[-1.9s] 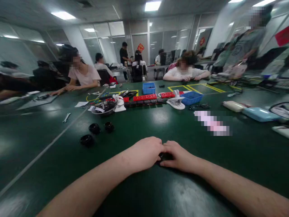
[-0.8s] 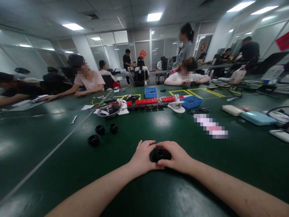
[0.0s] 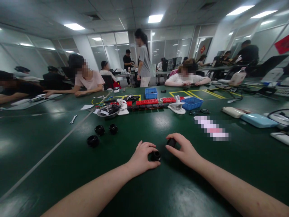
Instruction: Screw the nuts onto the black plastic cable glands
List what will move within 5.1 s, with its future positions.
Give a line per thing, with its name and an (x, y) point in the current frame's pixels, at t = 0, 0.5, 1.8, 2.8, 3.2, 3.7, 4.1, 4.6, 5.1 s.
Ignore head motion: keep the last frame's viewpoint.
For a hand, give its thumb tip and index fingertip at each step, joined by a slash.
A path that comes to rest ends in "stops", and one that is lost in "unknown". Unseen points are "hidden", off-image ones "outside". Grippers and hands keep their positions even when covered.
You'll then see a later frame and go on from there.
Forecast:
small black threaded gland body: (155, 156) (152, 152) (152, 152) (150, 150) (131, 142) (115, 138) (110, 139) (107, 139) (107, 140)
black plastic gland nut: (171, 143) (173, 143) (168, 148) stops
left hand: (159, 165)/(159, 153) (156, 159)/(155, 150) (156, 159)/(155, 151) (155, 154)/(150, 149) (136, 144)/(131, 142) (120, 139)/(114, 140) (116, 139)/(109, 141) (113, 139)/(105, 142) (128, 143)/(124, 136)
right hand: (167, 145)/(166, 140) (169, 143)/(171, 143) (166, 151)/(164, 146) (167, 153)/(164, 146) stops

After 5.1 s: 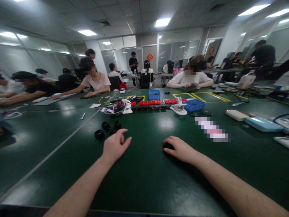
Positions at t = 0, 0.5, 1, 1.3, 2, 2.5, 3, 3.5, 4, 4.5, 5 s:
black plastic gland nut: (168, 146) (169, 145) (169, 145) (169, 145) (166, 146) (159, 140) (136, 140) (111, 149) (100, 151) (99, 153) (93, 126)
left hand: (130, 137)/(127, 131) (174, 151)/(167, 132) (174, 156)/(171, 137) (174, 155)/(173, 138) (171, 151)/(170, 144) (162, 144)/(162, 137) (140, 142)/(139, 136) (116, 151)/(114, 143) (106, 150)/(104, 145) (105, 153)/(102, 149) (98, 126)/(97, 124)
right hand: (165, 149)/(163, 144) (167, 136)/(164, 137) (168, 135)/(165, 136) (169, 134)/(168, 130) (167, 136)/(165, 132) (167, 138)/(165, 134) (165, 141)/(165, 134) (165, 142)/(164, 134) (165, 144)/(164, 134) (165, 144)/(164, 135) (165, 145)/(163, 138)

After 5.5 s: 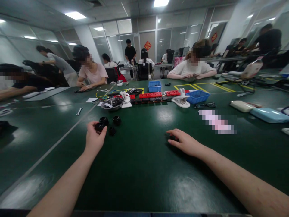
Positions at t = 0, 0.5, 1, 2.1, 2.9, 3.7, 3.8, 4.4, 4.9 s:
black cable gland body: (104, 121) (104, 121) (104, 121) (104, 121) (104, 121) (106, 119) (108, 118) (119, 116) (129, 114)
black plastic gland nut: (99, 127) (108, 126) (108, 127) (108, 124) (104, 120) (106, 117) (108, 117) hidden hidden
left hand: (105, 127)/(98, 122) (112, 128)/(109, 121) (114, 129)/(109, 123) (116, 130)/(112, 126) (105, 117)/(101, 110) (107, 118)/(106, 117) (108, 117)/(107, 116) unknown

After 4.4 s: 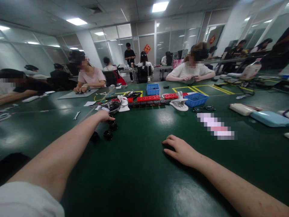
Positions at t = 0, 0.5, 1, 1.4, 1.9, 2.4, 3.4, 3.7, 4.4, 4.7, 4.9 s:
black cable gland body: (115, 121) (125, 119) (137, 121) (148, 124) (151, 126) (149, 127) stops

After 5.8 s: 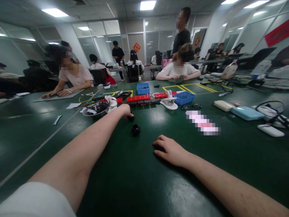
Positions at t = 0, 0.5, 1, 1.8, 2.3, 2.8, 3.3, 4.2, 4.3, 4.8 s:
black cable gland with nut: (131, 116) (150, 118) (161, 125) (161, 134) (160, 132) (161, 133) (159, 133) stops
black cable gland with nut: (75, 145) (75, 145) (75, 145) (75, 145) (75, 145) (75, 145) (77, 144) (78, 142) (79, 140) (102, 128)
left hand: (133, 114)/(132, 112) (152, 118)/(151, 117) (162, 124)/(161, 122) (162, 134)/(160, 130) (161, 132)/(159, 128) (162, 131)/(160, 127) (114, 128)/(112, 116) (74, 141)/(79, 136) (76, 139)/(80, 135) (103, 128)/(102, 126)
right hand: (155, 152)/(153, 145) (155, 152)/(152, 145) (155, 154)/(153, 147) (154, 158)/(151, 151) stops

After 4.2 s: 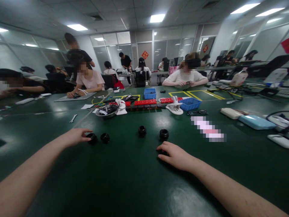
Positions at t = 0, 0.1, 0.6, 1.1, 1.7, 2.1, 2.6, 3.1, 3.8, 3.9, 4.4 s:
black cable gland body: (142, 131) (142, 131) (142, 131) (142, 131) (142, 131) (142, 133) hidden hidden hidden hidden (143, 119)
black cable gland with nut: (164, 134) (164, 134) (164, 134) (164, 134) (164, 135) (164, 135) (154, 127) (153, 120) stops
black cable gland with nut: (92, 138) (92, 137) (112, 127) (129, 133) (137, 142) (139, 139) hidden hidden hidden hidden (144, 125)
black plastic gland nut: (142, 129) (142, 129) (142, 129) (142, 129) (142, 129) (142, 131) hidden hidden hidden hidden (143, 117)
left hand: (89, 137)/(92, 133) (91, 135)/(93, 132) (113, 127)/(112, 125) (129, 134)/(130, 130) (141, 148)/(140, 132) (148, 141)/(145, 123) (148, 135)/(150, 135) (150, 124)/(150, 123) (152, 122)/(150, 119) (152, 120)/(149, 117) (122, 123)/(119, 115)
right hand: (159, 156)/(157, 150) (159, 156)/(156, 150) (159, 156)/(157, 151) (159, 152)/(156, 147) (163, 139)/(167, 127) (160, 139)/(162, 131) (152, 128)/(153, 126) (151, 122)/(153, 120) (154, 118)/(156, 115) (155, 117)/(156, 115) (157, 116)/(158, 114)

